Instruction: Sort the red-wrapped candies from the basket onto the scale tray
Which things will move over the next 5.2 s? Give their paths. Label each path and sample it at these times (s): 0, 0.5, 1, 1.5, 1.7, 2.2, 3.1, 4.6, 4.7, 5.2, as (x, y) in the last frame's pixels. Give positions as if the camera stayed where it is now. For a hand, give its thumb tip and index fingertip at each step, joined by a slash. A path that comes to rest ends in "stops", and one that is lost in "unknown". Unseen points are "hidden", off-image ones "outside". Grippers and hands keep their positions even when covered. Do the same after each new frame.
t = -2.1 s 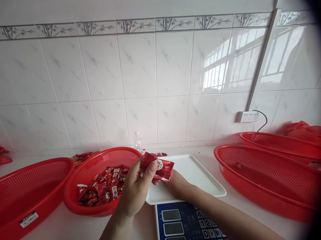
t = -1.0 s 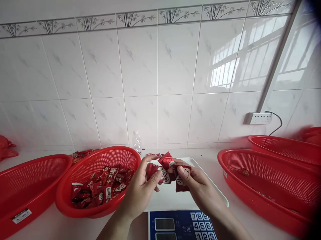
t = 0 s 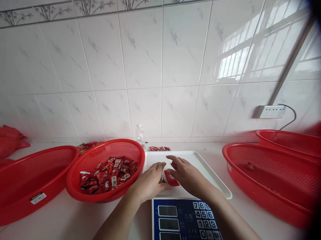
small red candy packet: (172, 179) (166, 184) (167, 180) stops
handful of red candy packets: hidden hidden hidden hidden (132, 164) (133, 150) (173, 169) (179, 170) stops
left hand: (169, 185)/(168, 167) (129, 179)/(134, 170) (140, 168)/(134, 159) (134, 172)/(137, 169) (133, 171)/(135, 166) (140, 144)/(138, 144) (161, 170)/(163, 166) (183, 187)/(177, 164) (183, 188)/(178, 166) (182, 185)/(178, 167)
right hand: (169, 167)/(165, 159) (163, 187)/(153, 185) (167, 185)/(157, 176) (169, 184)/(159, 173) (169, 183)/(159, 171) (171, 177)/(161, 166) (183, 176)/(174, 169) (183, 164)/(175, 158) (182, 166)/(174, 158) (184, 166)/(175, 163)

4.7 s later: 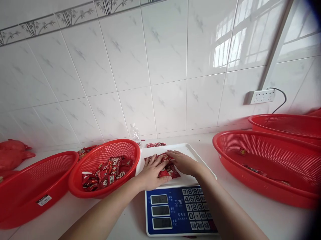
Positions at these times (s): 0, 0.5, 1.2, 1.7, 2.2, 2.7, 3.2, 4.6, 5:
handful of red candy packets: (168, 163) (168, 164) (153, 159) stops
left hand: (172, 178)/(169, 159) (171, 176)/(168, 161) (152, 152)/(156, 152) (149, 177)/(149, 163) (151, 191)/(144, 184) (152, 195)/(142, 187) (152, 194)/(144, 182) (155, 213)/(151, 150) (154, 215)/(153, 151)
right hand: (172, 159)/(166, 153) (172, 159)/(165, 157) (166, 158)/(160, 155) (156, 174)/(159, 175) (155, 184)/(161, 182) (154, 186)/(161, 185) (155, 185)/(159, 183) (161, 207)/(160, 215) (165, 208)/(160, 213)

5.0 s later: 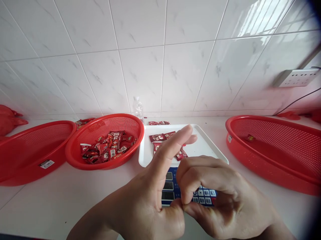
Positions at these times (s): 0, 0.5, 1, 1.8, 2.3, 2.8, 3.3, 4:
left hand: (177, 208)/(190, 128) (178, 205)/(185, 127) (181, 196)/(180, 125) (189, 204)/(177, 125) (190, 206)/(176, 124) (191, 187)/(159, 114) (189, 180)/(158, 116) (179, 174)/(148, 114)
right hand: (189, 199)/(189, 210) (190, 192)/(194, 207) (186, 185)/(179, 192) (188, 187)/(186, 204) (190, 187)/(189, 203) (189, 180)/(185, 189) (191, 177)/(185, 185) (190, 182)/(186, 183)

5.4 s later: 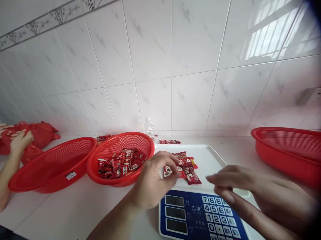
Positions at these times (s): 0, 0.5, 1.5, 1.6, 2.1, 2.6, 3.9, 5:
red candy packet with white label: (168, 171) (168, 171) (174, 155) (171, 156) (156, 153) (159, 154) (185, 160) hidden
handful of red candy packets: (185, 163) (185, 163) (193, 165) (190, 165) (177, 155) (179, 158) (191, 148) hidden
left hand: (177, 173)/(178, 177) (140, 166)/(138, 171) (178, 155)/(176, 157) (175, 150)/(172, 155) (155, 143)/(163, 144) (155, 140)/(161, 145) (172, 160)/(170, 142) (154, 145)/(150, 135)
right hand: (216, 189)/(204, 179) (205, 174)/(194, 167) (195, 172)/(185, 153) (194, 176)/(182, 155) (186, 167)/(175, 154) (184, 159)/(179, 159) (196, 142)/(186, 148) (226, 168)/(221, 157)

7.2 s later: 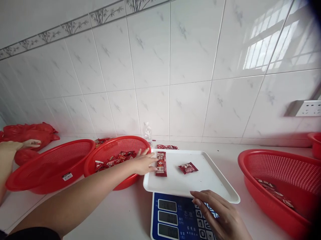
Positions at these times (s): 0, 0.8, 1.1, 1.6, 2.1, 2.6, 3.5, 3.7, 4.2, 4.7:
long red snack bar packet: (161, 164) (171, 175) (171, 175) (171, 175) (171, 175) (178, 178) (175, 180) (172, 175) (174, 172) (174, 172)
pink and red snack packet: hidden hidden hidden (125, 153) (167, 158) (175, 159) (179, 159) (179, 159) (182, 157) (184, 166)
red candy packet with white label: hidden hidden hidden (118, 158) (158, 163) (163, 183) (165, 180) (166, 179) (159, 178) (159, 178)
left hand: (158, 169)/(160, 161) (126, 168)/(121, 161) (123, 171)/(122, 161) (124, 154)/(123, 152) (162, 153)/(162, 146) (176, 175)/(172, 157) (188, 196)/(184, 183) (178, 191)/(174, 164) (182, 157)/(176, 148) (178, 160)/(176, 160)

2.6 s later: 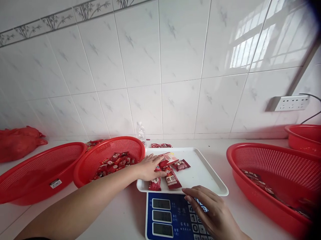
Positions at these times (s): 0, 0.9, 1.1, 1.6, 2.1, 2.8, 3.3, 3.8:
long red snack bar packet: (171, 177) (167, 179) (164, 174) (166, 171) (166, 171) (168, 176) stops
pink and red snack packet: (168, 158) (171, 157) (171, 157) (174, 155) (176, 164) (178, 160) stops
red candy packet with white label: (155, 183) (157, 180) (158, 179) (151, 178) (151, 178) (161, 175) (156, 173) (156, 173)
left hand: (169, 173)/(165, 156) (180, 194)/(177, 181) (171, 189)/(167, 162) (174, 155)/(169, 146) (170, 159)/(169, 158) (169, 164)/(165, 149) unknown
right hand: (190, 196)/(182, 193) (190, 196)/(182, 193) (190, 196)/(182, 193) (191, 196)/(182, 193) (192, 193)/(183, 189) (183, 193)/(177, 181) (187, 190)/(179, 181) (187, 190)/(181, 184)

